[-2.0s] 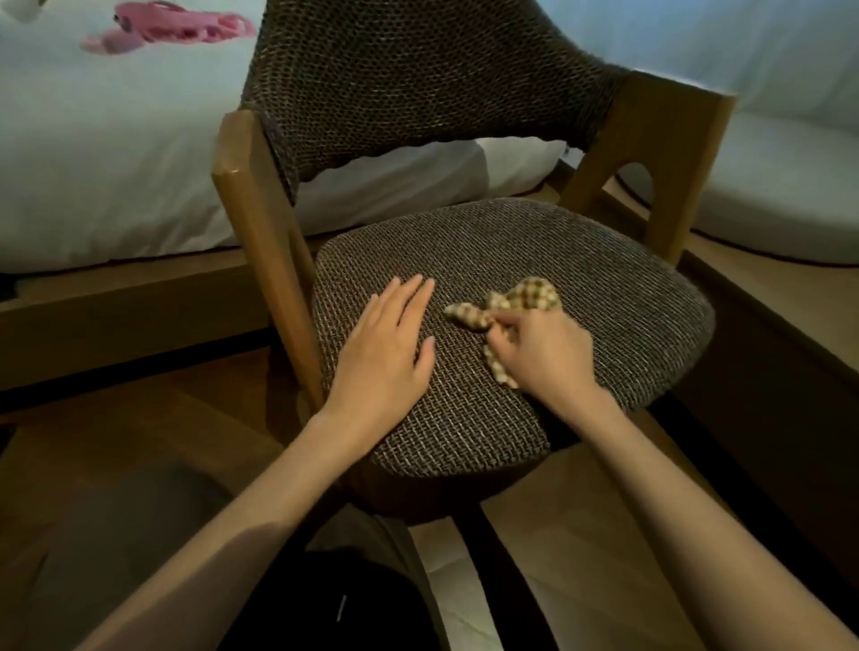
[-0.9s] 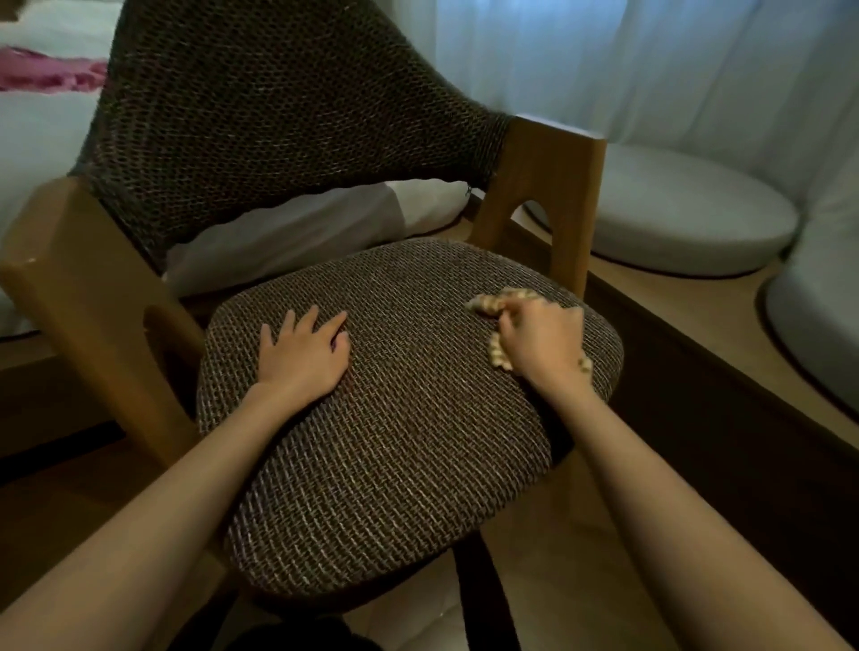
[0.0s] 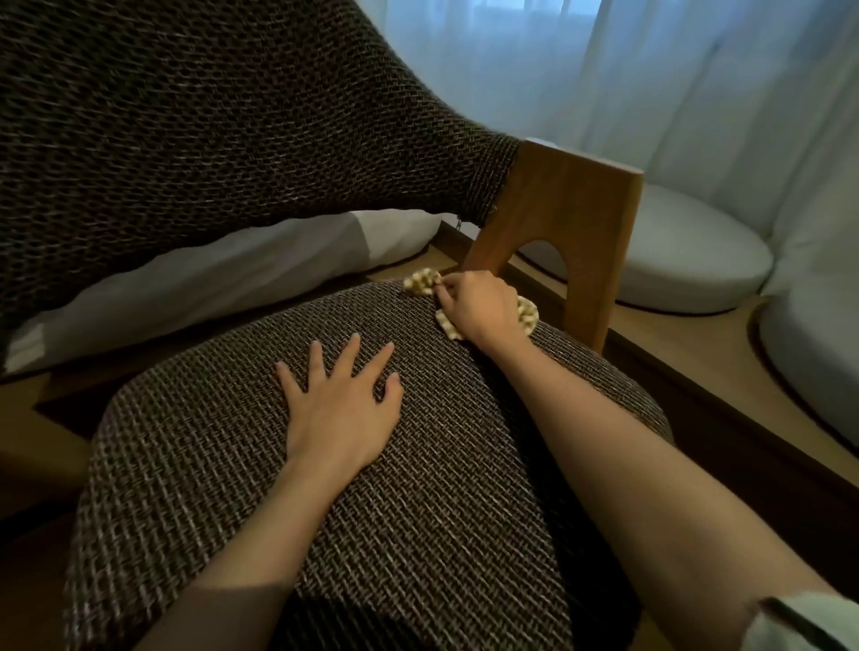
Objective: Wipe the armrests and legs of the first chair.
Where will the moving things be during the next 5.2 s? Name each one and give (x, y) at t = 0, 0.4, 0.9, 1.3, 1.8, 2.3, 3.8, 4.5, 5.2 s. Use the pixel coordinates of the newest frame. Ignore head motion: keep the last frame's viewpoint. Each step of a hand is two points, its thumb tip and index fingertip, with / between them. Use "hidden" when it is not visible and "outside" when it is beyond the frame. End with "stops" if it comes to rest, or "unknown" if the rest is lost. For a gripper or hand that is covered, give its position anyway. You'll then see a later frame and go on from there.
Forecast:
yellow checkered cloth: (450, 302) (577, 362) (635, 511) (675, 451) (628, 492) outside (515, 588) (31, 474) outside
left hand: (399, 370)/(389, 334) (445, 409)/(436, 367) (486, 500)/(480, 437) (488, 517)/(479, 454) (447, 649)/(434, 537) outside outside outside outside
right hand: (438, 281)/(442, 289) (579, 361)/(568, 355) (618, 529)/(598, 512) (671, 462)/(652, 449) (644, 511)/(622, 494) outside (544, 613)/(531, 583) (60, 282)/(48, 450) outside

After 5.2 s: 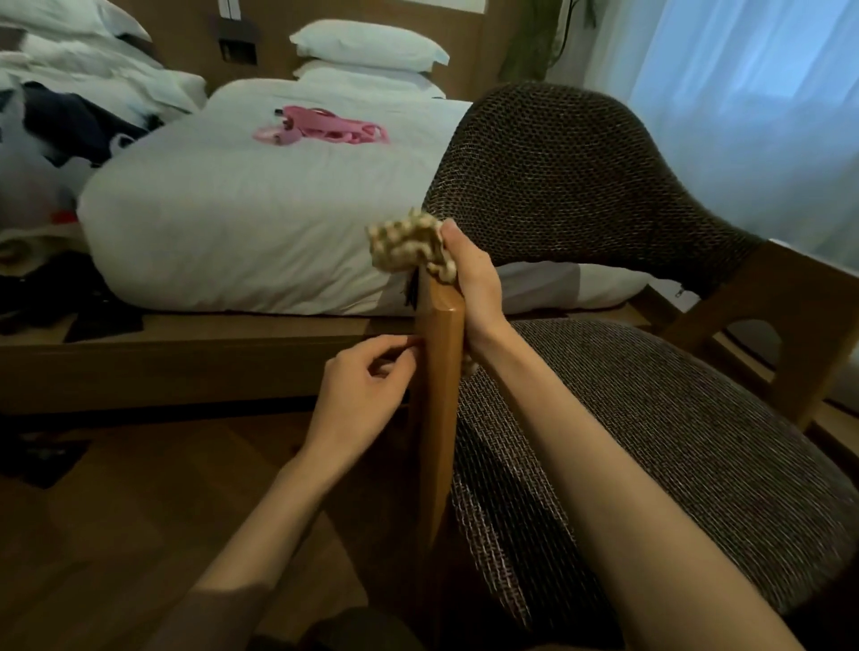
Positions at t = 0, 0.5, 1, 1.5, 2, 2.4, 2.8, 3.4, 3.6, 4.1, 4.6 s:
yellow checkered cloth: (416, 247) (484, 322) (435, 396) (425, 335) (478, 434) (482, 428) (454, 443) (413, 565) (416, 565) (425, 589) (428, 570)
left hand: (414, 349)/(426, 333) (413, 358)/(425, 332) (383, 350)/(401, 338) (386, 308)/(385, 282) (424, 304)/(425, 260) (406, 357)/(413, 319) (410, 430)/(419, 382) (409, 532)/(419, 488) (404, 532)/(415, 499) (395, 557)/(402, 517) (388, 549)/(401, 514)
right hand: (438, 226)/(409, 238) (457, 348)/(420, 345) (423, 447)/(458, 364) (427, 349)/(479, 296) (429, 420)/(462, 383) (425, 414)/(446, 379) (402, 471)/(405, 430) (416, 584)/(423, 551) (403, 599)/(433, 556) (402, 627)/(424, 564) (397, 615)/(396, 561)

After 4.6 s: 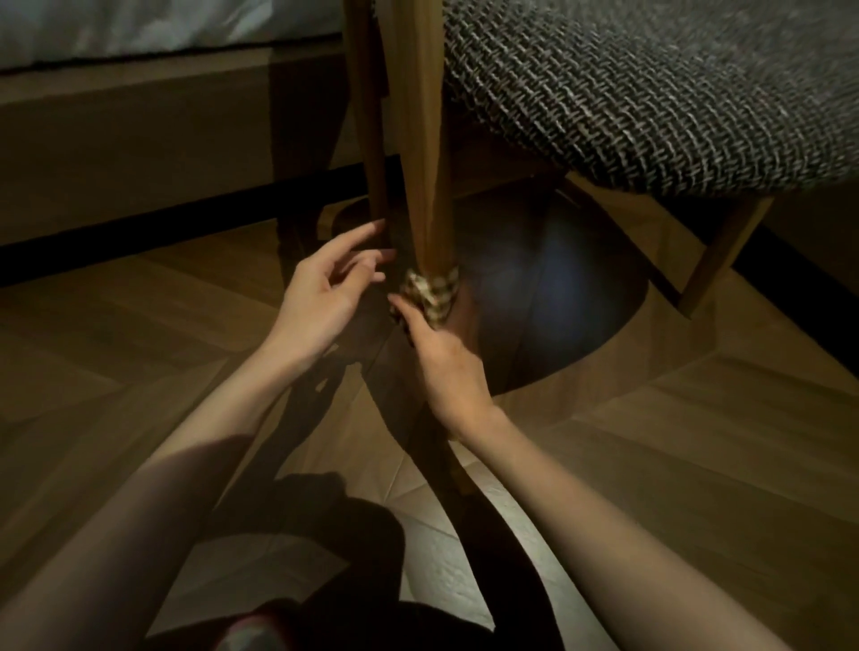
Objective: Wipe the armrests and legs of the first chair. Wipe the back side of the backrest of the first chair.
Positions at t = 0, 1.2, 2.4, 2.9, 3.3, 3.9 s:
yellow checkered cloth: (432, 293) hidden hidden outside outside outside
wooden armchair with woven upholstery: (624, 34) (624, 34) (624, 34) (624, 34) (613, 59) (633, 63)

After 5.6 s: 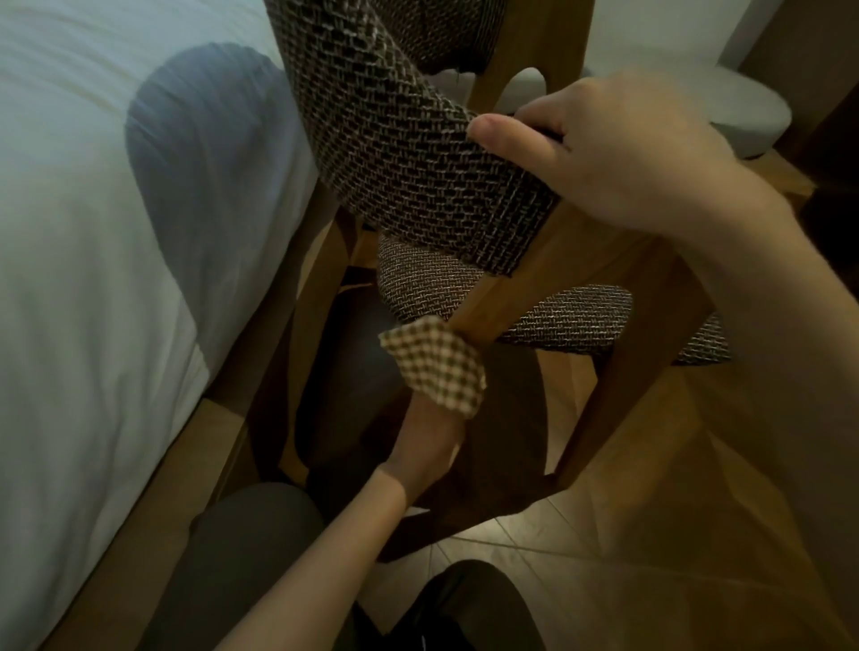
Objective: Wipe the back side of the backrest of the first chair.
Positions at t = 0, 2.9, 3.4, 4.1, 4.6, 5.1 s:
yellow checkered cloth: (436, 362) (356, 197) (373, 105) (321, 120) (292, 92) (341, 110)
wooden armchair with woven upholstery: (490, 228) (480, 217) (479, 232) (464, 230) (460, 237) (494, 243)
left hand: (450, 398)/(461, 378) (394, 271)/(390, 251) (427, 146)/(420, 106) (314, 142)/(303, 113) (292, 102)/(288, 65) (357, 133)/(377, 139)
right hand: (477, 116)/(513, 161) (510, 82)/(501, 105) (421, 48)/(399, 55) outside (346, 23)/(377, 19) (429, 114)/(470, 71)

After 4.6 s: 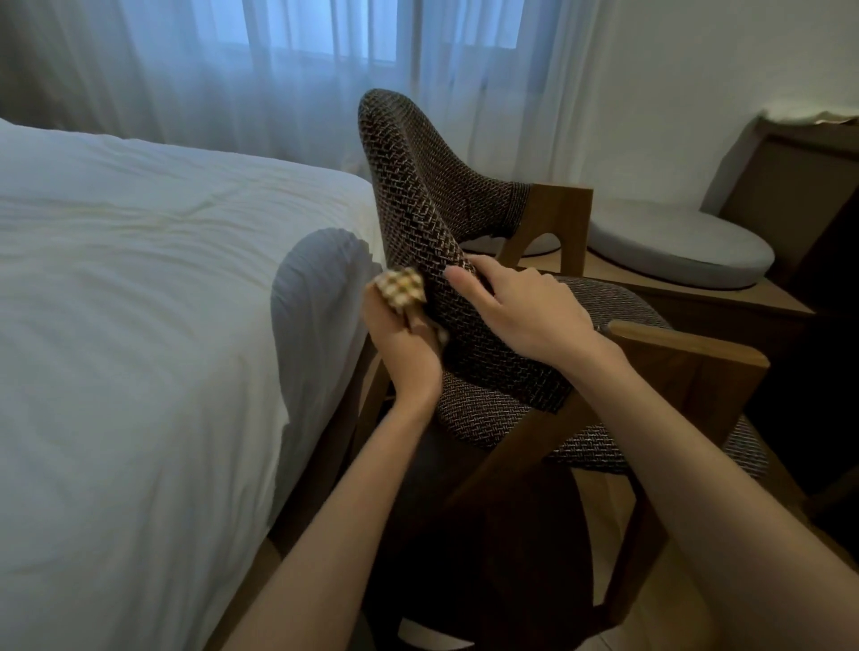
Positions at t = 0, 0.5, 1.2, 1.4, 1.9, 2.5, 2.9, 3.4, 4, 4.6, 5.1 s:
yellow checkered cloth: (403, 291) (430, 296) (593, 329) (595, 329) (529, 227) (545, 213) (563, 211) (554, 207) (585, 178) (557, 328) (546, 320)
wooden armchair with woven upholstery: (503, 369) (547, 377) (714, 410) (718, 414) (680, 373) (671, 361) (671, 350) (675, 351) (676, 364) (675, 368) (669, 377)
left hand: (401, 296)/(403, 277) (439, 309)/(453, 314) (616, 341)/(571, 295) (603, 336)/(590, 297) (531, 191)/(529, 195) (516, 100)/(522, 110) (584, 180)/(544, 172) (559, 195)/(572, 200) (592, 132)/(605, 145) (554, 277)/(553, 274) (550, 310)/(541, 302)
right hand: (451, 268)/(458, 248) (498, 312)/(520, 280) (680, 344)/(696, 301) (687, 346)/(702, 304) (634, 169)/(607, 184) (635, 163)/(608, 179) (638, 162)/(607, 176) (639, 163)/(604, 181) (646, 190)/(623, 178) stops

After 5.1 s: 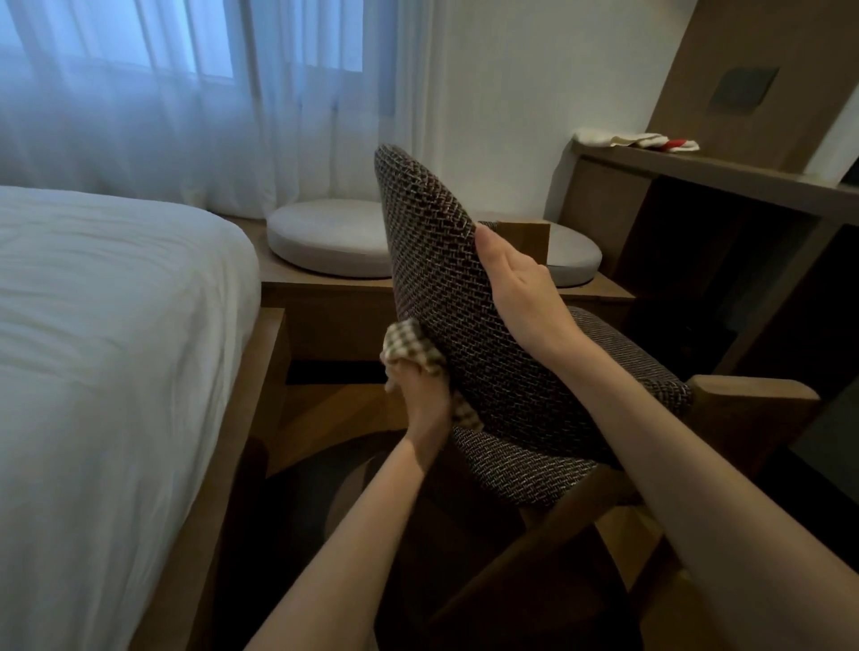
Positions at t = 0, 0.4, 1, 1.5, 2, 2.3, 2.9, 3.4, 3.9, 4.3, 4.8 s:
yellow checkered cloth: (419, 353) (438, 264) (457, 292) (449, 400) (476, 373) (560, 388) (492, 213) (462, 342) (482, 287) (478, 353) (447, 211)
wooden armchair with woven upholstery: (530, 403) (544, 398) (553, 414) (550, 414) (566, 427) (625, 422) (614, 394) (587, 385) (597, 386) (602, 381) (585, 369)
left hand: (420, 344)/(412, 333) (451, 246)/(431, 238) (469, 272)/(463, 267) (445, 395)/(439, 378) (462, 336)/(462, 326) (555, 351)/(540, 323) (503, 176)/(468, 178) (480, 325)/(455, 316) (457, 229)/(467, 240) (454, 275)/(469, 283) (435, 192)/(458, 190)
right hand: (480, 225)/(462, 217) (506, 259)/(472, 281) (509, 262)/(479, 271) (512, 262)/(493, 309) (484, 301)/(497, 263) (593, 315)/(593, 291) (530, 166)/(505, 176) (537, 171)/(508, 169) (539, 171)/(508, 173) (540, 170)/(508, 169) (516, 162)/(491, 184)

